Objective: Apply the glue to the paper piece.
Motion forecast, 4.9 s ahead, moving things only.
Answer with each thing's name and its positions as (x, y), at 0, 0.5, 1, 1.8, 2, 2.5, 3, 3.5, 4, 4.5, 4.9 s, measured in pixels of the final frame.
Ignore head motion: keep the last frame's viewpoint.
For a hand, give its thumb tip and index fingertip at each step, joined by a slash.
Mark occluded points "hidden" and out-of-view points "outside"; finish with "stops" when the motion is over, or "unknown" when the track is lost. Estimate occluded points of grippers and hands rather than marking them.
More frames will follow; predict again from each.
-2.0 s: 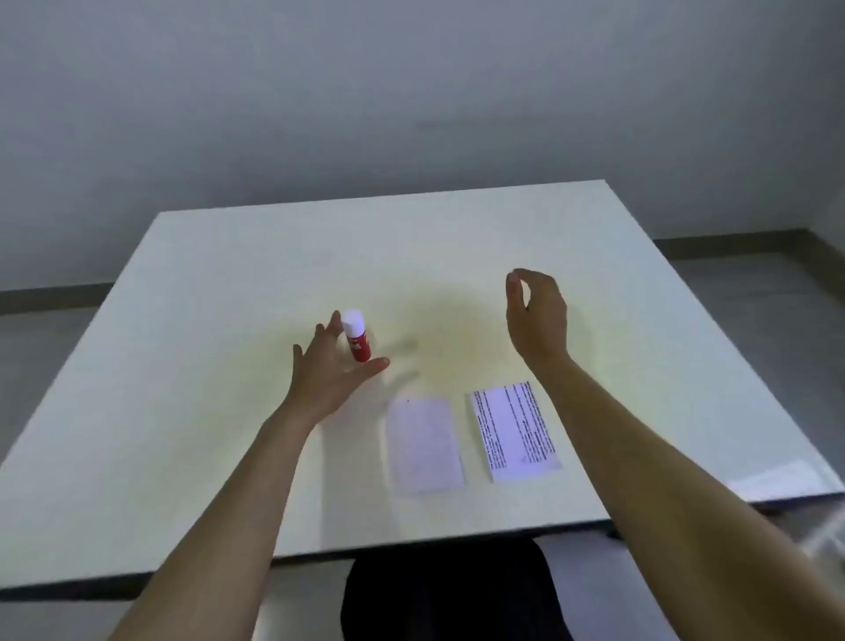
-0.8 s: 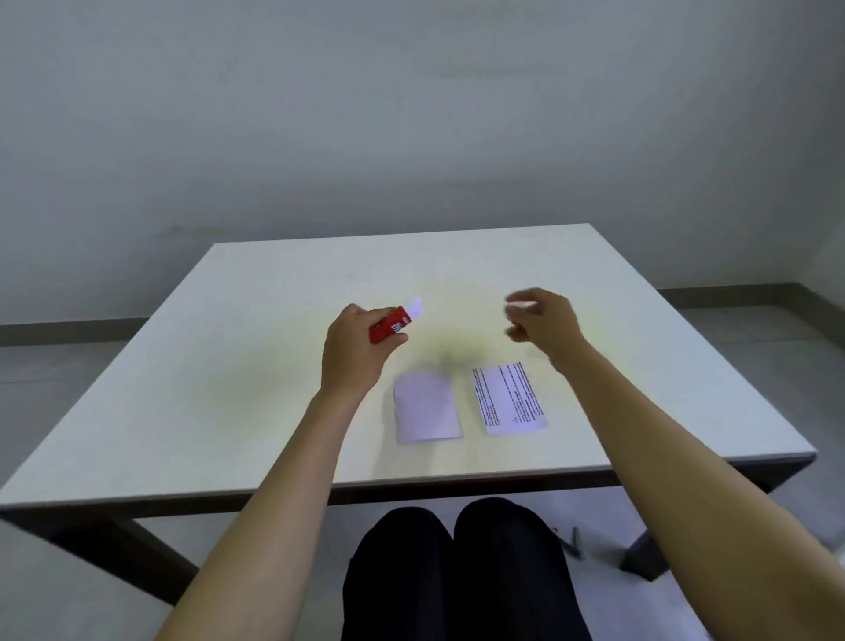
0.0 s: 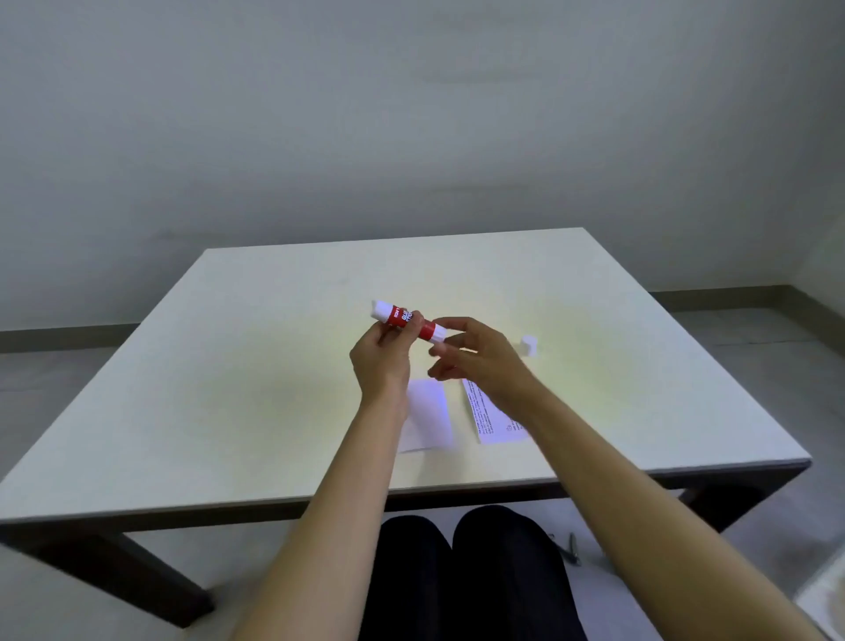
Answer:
red glue stick: (409, 321) (413, 323) (406, 325) (425, 343) (432, 346) (484, 349) (425, 395) (427, 408) (449, 406) (471, 394) (454, 386)
left hand: (420, 316)/(415, 321) (425, 316)/(421, 321) (419, 322)/(415, 323) (434, 339)/(432, 337) (443, 343)/(443, 338) (403, 426)/(393, 373) (409, 436)/(400, 375) stops
right hand: (437, 346)/(437, 325) (442, 319)/(430, 356) (432, 333)/(424, 335) (452, 344)/(438, 381) (461, 340)/(450, 379) (488, 341)/(495, 350) (412, 398)/(422, 402) (416, 410)/(414, 416) (439, 407)/(434, 412) (467, 392)/(460, 401) (451, 380)/(444, 395)

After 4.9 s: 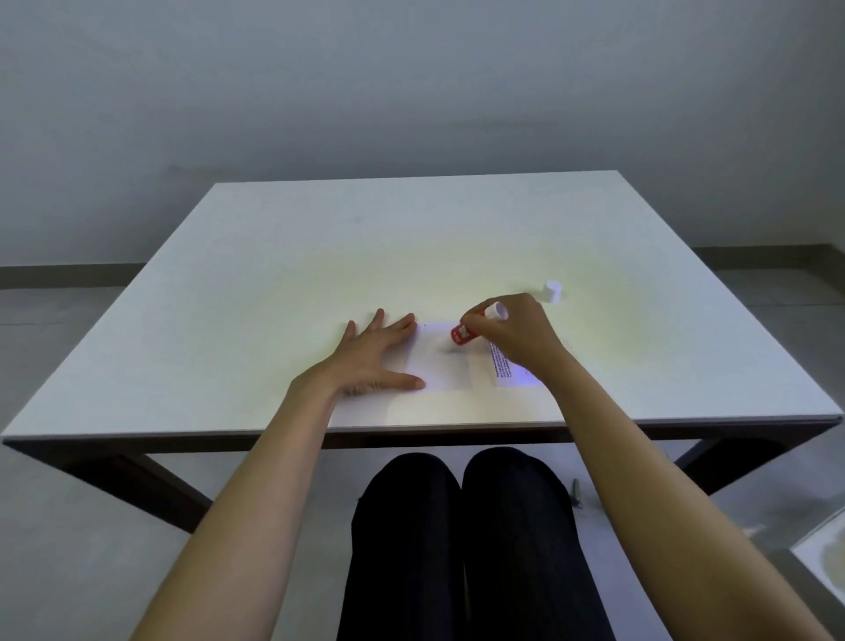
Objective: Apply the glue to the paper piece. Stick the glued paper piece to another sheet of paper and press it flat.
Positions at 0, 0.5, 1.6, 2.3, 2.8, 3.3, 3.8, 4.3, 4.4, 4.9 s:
red glue stick: (475, 326) (478, 309) (371, 269) (375, 275) stops
blank white paper piece: (438, 357) (438, 357) (438, 357) (418, 367) (515, 325) (538, 309) (534, 337) (531, 341) (531, 343) (526, 349)
left hand: (423, 382)/(416, 318) (424, 382)/(417, 318) (372, 258)/(372, 271) (367, 260)/(331, 231) (466, 332)/(459, 355) (499, 327)/(499, 332) (493, 351)/(495, 359) (489, 357)/(490, 365) (489, 359)/(486, 365) (493, 358)/(485, 325)
right hand: (471, 322)/(463, 336) (469, 306)/(465, 310) (392, 400)/(408, 361) (430, 388)/(430, 398) (551, 309)/(543, 298) (564, 328)/(561, 335) (553, 360)/(560, 371) (557, 361)/(558, 370) (556, 362)/(560, 368) (550, 352)/(537, 334)

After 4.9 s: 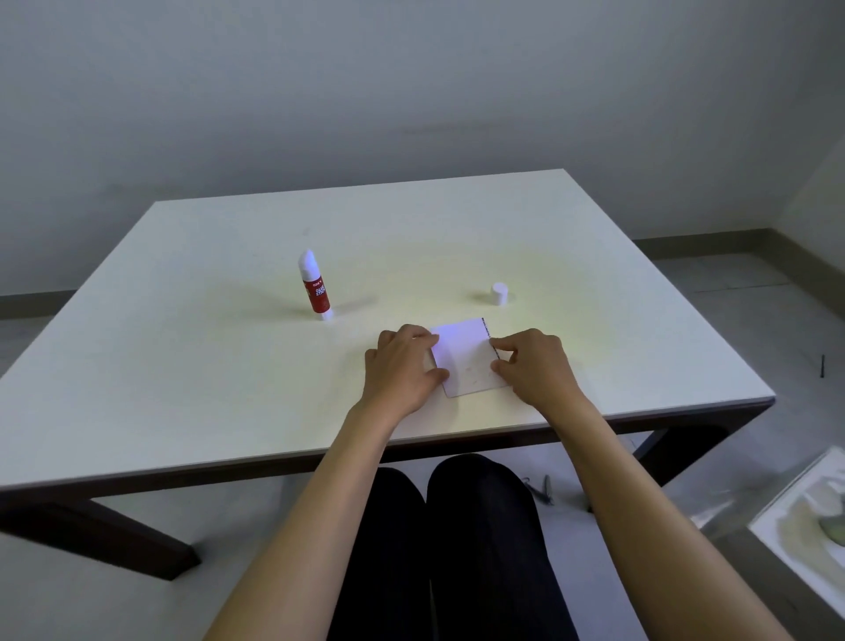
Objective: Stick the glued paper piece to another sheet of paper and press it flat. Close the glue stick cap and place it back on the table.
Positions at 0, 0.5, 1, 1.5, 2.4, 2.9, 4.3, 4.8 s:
red glue stick: (316, 291) (316, 291) (316, 291) (316, 291) (316, 291) (316, 291) (316, 291) (388, 276)
blank white paper piece: (466, 357) (468, 358) (429, 362) (408, 363) stops
paper with printed text: (486, 330) (489, 332) (456, 338) hidden hidden hidden hidden hidden
left hand: (443, 366)/(434, 332) (448, 363)/(444, 333) (410, 368)/(412, 333) (421, 383)/(418, 336) (424, 392)/(412, 321) (420, 394)/(406, 317) (329, 292)/(282, 277) (394, 271)/(403, 263)
right hand: (499, 356)/(486, 338) (504, 366)/(503, 364) (461, 361)/(454, 359) (462, 348)/(467, 317) (418, 364)/(431, 318) (391, 410)/(391, 353) (408, 391)/(413, 341) (418, 285)/(388, 315)

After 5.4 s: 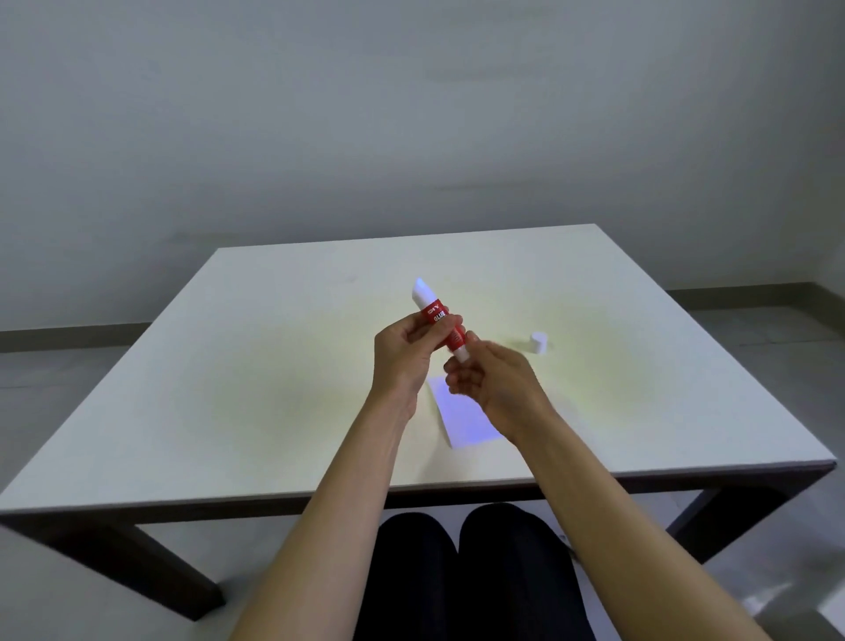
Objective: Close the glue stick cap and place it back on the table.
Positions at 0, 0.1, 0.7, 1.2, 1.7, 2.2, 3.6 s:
red glue stick: (444, 324) (446, 321) (437, 330) (416, 334) (422, 340) (421, 341) (394, 342)
white glue stick cap: (537, 342) (537, 342) (537, 342) (523, 333) (452, 322) (446, 337) (392, 320)
left hand: (458, 320)/(456, 319) (460, 319)/(456, 318) (460, 310)/(433, 328) (436, 339)/(418, 334) (445, 347)/(428, 335) (439, 354)/(422, 339) (423, 352)/(388, 338)
right hand: (464, 333)/(452, 352) (458, 351)/(471, 352) (440, 369)/(465, 354) (514, 337)/(511, 322) (454, 323)/(452, 309) (441, 315)/(471, 342) (485, 374)/(484, 373)

